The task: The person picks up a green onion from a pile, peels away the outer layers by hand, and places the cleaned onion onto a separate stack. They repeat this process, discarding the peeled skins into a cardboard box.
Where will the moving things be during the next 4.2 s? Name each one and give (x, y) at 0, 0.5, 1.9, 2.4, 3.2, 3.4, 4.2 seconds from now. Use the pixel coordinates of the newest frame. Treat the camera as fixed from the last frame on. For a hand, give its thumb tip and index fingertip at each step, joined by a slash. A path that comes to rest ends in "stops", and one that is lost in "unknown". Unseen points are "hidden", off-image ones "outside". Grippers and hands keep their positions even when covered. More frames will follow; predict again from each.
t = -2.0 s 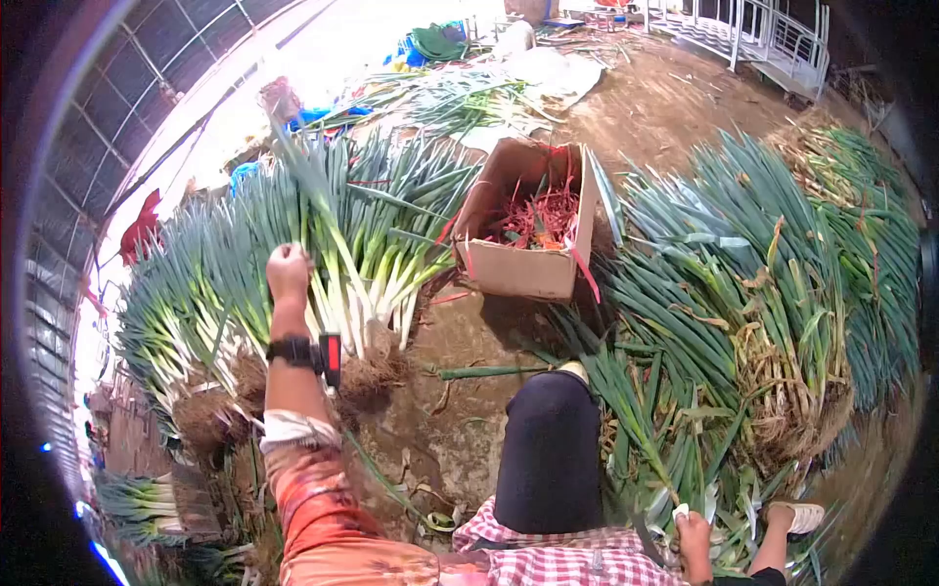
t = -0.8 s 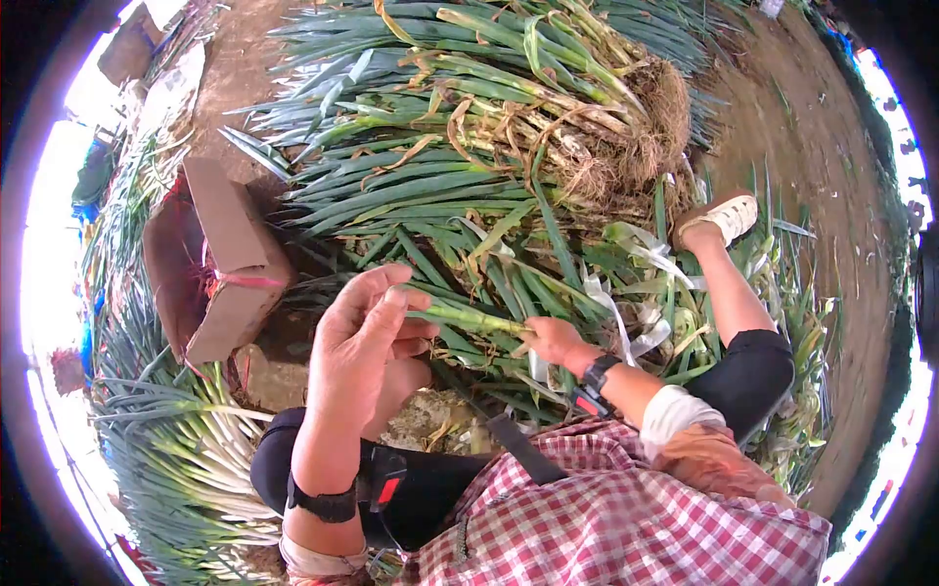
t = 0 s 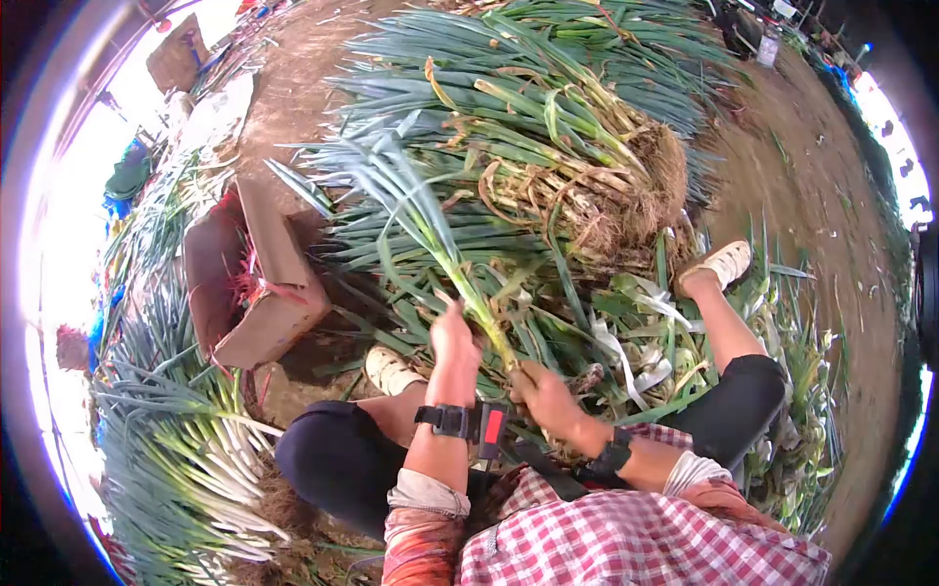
green onion: (452, 271) (466, 264) (309, 236) (328, 242) (334, 226) (322, 237) (270, 266)
left hand: (448, 293)/(469, 302) (462, 328)/(459, 338) (325, 240)/(326, 233) (350, 256)/(345, 249) (342, 246)/(352, 239) (307, 247)/(314, 240) (223, 248)/(231, 247)
right hand: (514, 373)/(513, 369) (537, 345)/(536, 346) (468, 289)/(474, 258) (379, 288)/(395, 286) (465, 278)/(471, 285) (547, 307)/(557, 312) (551, 289)/(552, 275)

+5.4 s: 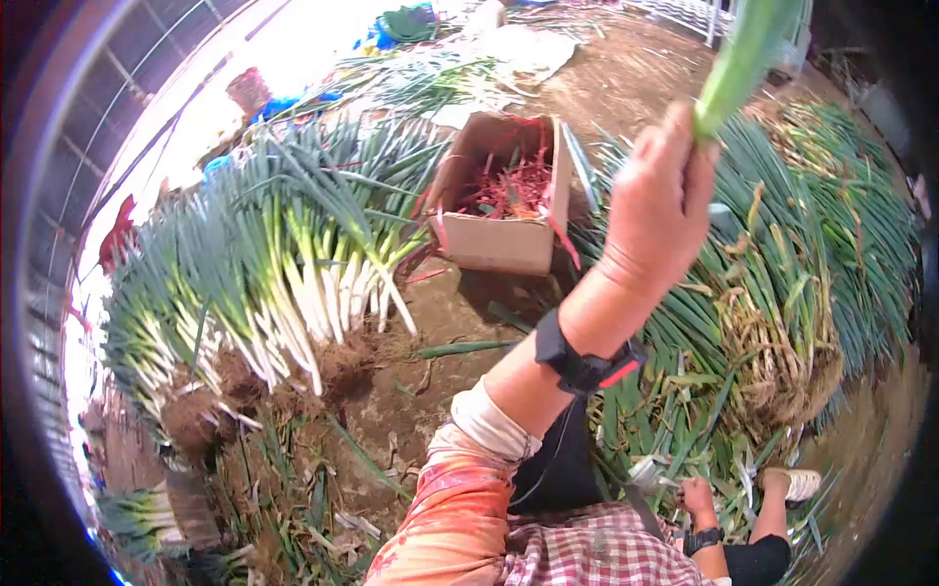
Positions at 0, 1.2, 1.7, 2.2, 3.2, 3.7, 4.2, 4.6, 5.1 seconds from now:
heap of loose onion leaves: (668, 418) (668, 418) (657, 407) (658, 492) (649, 447) stops
left hand: (704, 150)/(694, 117) (720, 320)/(721, 304) (704, 320)/(697, 314) (723, 353)/(712, 340) (726, 368)/(732, 353) (713, 377)/(715, 360) (719, 382)/(718, 368) (727, 387)/(725, 372) (713, 388)/(712, 374)
right hand: (685, 481)/(682, 491) (678, 456)/(693, 443) (625, 438)/(639, 414) (697, 553)/(697, 550) (753, 364)/(765, 355) (712, 403)/(729, 391) (732, 398)/(737, 393) (716, 421)/(726, 407) (720, 403)/(731, 401)

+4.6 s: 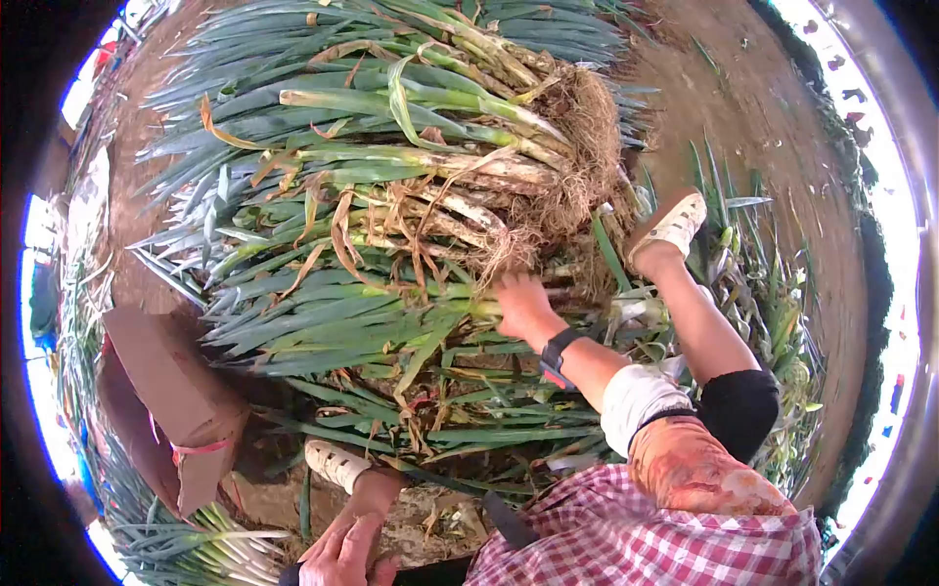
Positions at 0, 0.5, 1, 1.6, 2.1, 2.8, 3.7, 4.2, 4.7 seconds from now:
green onion: (433, 311) (422, 339) (422, 339) (377, 412) (334, 425) (374, 426) (355, 447) (285, 491) (297, 476)
left hand: (385, 555)/(368, 519) (378, 561)/(362, 527) (384, 567)/(368, 525) outside/(338, 566) (286, 552)/(293, 542) (370, 445)/(386, 439) (322, 453)/(341, 444) (249, 528)/(252, 501) (252, 494)/(257, 479)
right hand: (504, 324)/(498, 295) (486, 301)/(498, 272) (430, 408)/(432, 387) (437, 456)/(449, 443) (436, 534)/(446, 527) (501, 520)/(506, 512) (512, 559)/(524, 558) (366, 585)/(361, 547) (310, 561)/(308, 534)

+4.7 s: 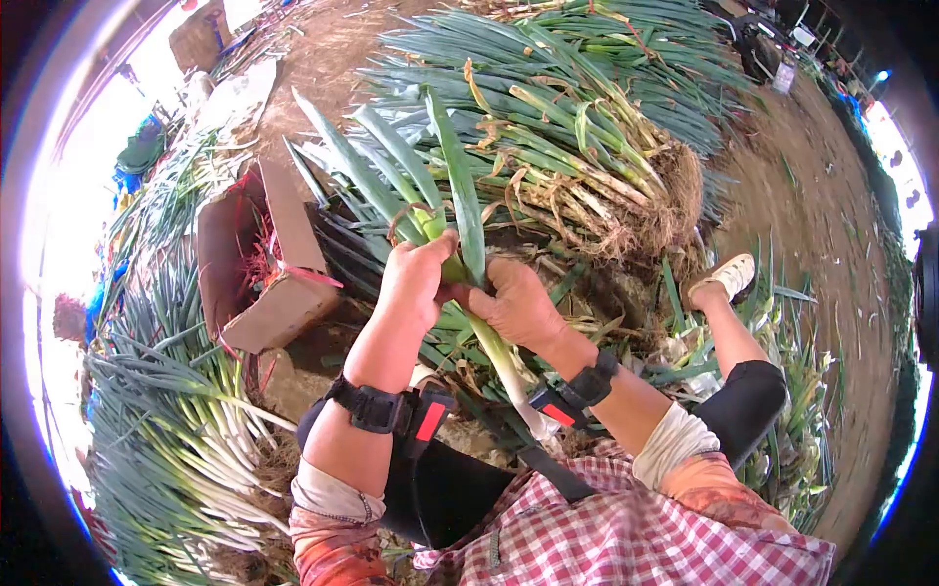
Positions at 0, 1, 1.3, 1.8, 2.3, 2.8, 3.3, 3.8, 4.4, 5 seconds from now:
green onion: (453, 274) (385, 233) (426, 239) (388, 240) (344, 277) (292, 268) (340, 243) (349, 184) (140, 475) hidden
left hand: (449, 235)/(457, 231) (366, 187)/(370, 194) (440, 214)/(443, 206) (394, 197)/(390, 198) (275, 185)/(283, 197) (200, 223)/(209, 236) (290, 191)/(292, 199) (345, 202)/(324, 182) (124, 465)/(132, 468) (231, 327)/(252, 285)
right hand: (461, 294)/(465, 285) (503, 309)/(508, 283) (457, 215)/(471, 152) (621, 215)/(629, 212) (492, 346)/(475, 382) (629, 369)/(640, 377) (476, 377)/(480, 340) (509, 390)/(498, 372) (535, 402)/(536, 394) (554, 401)/(566, 400)

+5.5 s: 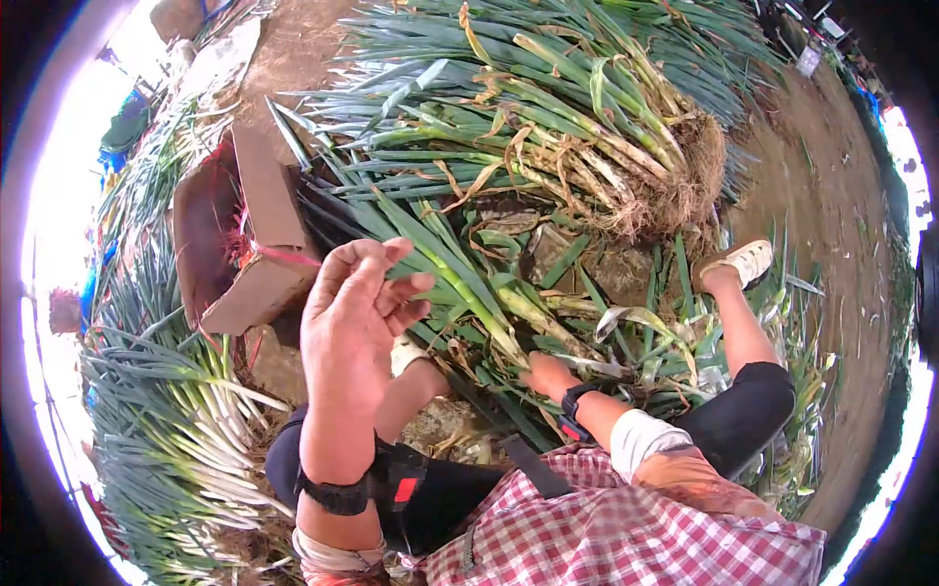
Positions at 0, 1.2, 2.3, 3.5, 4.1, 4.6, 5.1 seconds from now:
green onion: (472, 293) (461, 305) (481, 268) (461, 287) (485, 286) (478, 281) (446, 278)
left hand: (363, 258)/(378, 252) (452, 295)/(460, 292) (497, 329)/(500, 331) (471, 298)/(492, 296) (584, 404)/(586, 393) (464, 296)/(481, 302) (446, 290)/(475, 284)
right hand: (521, 374)/(534, 360) (599, 405)/(603, 382) (603, 365)/(584, 390) (570, 397)/(553, 429) (588, 368)/(575, 394) (558, 388)/(562, 388) (519, 345)/(493, 325)

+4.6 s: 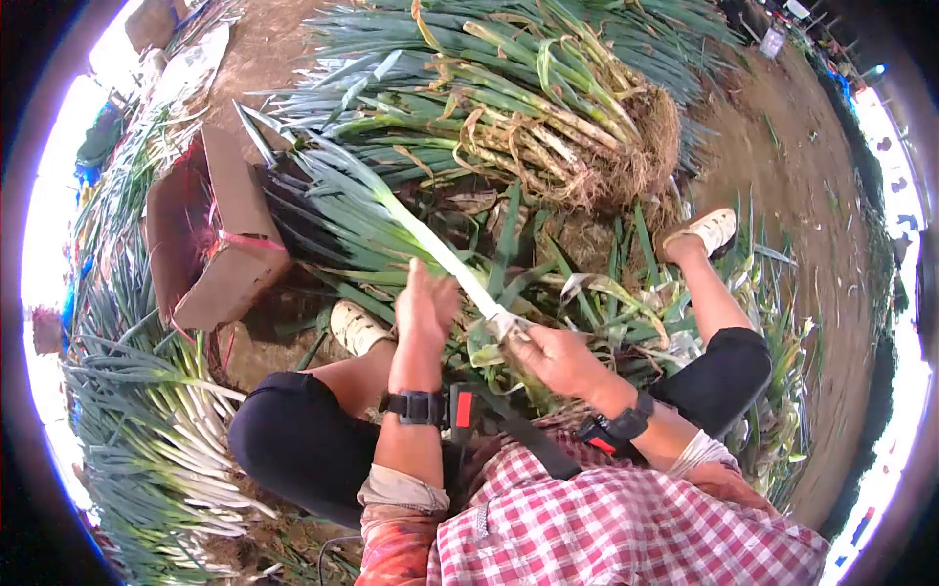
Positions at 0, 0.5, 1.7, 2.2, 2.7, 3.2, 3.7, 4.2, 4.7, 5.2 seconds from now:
green onion: (423, 237) (398, 246) (232, 266) (94, 489) hidden hidden hidden hidden hidden hidden
green onion: (456, 268) (456, 268) (456, 268) (456, 268) (456, 268) (456, 268) (453, 268) (454, 257) (453, 189) (465, 173)
white onion skin strip: hidden hidden (574, 340) (570, 327) (763, 146) (849, 314) hidden hidden hidden hidden
left hand: (418, 265)/(435, 272) (399, 258)/(427, 252) (294, 370)/(260, 281) (103, 506)/(100, 502) (133, 407)/(140, 377) (352, 224)/(371, 209) (385, 238)/(399, 231) (434, 263)/(469, 262) (454, 190)/(451, 179) (545, 304)/(550, 299)
right hand: (514, 345)/(520, 348) (469, 302)/(444, 287) (597, 352)/(597, 369) (592, 334)/(592, 354) (788, 206)/(791, 202) (733, 225)/(733, 225) (517, 310)/(530, 302) (583, 358)/(562, 393) (562, 385)/(573, 362) (590, 301)/(566, 316)

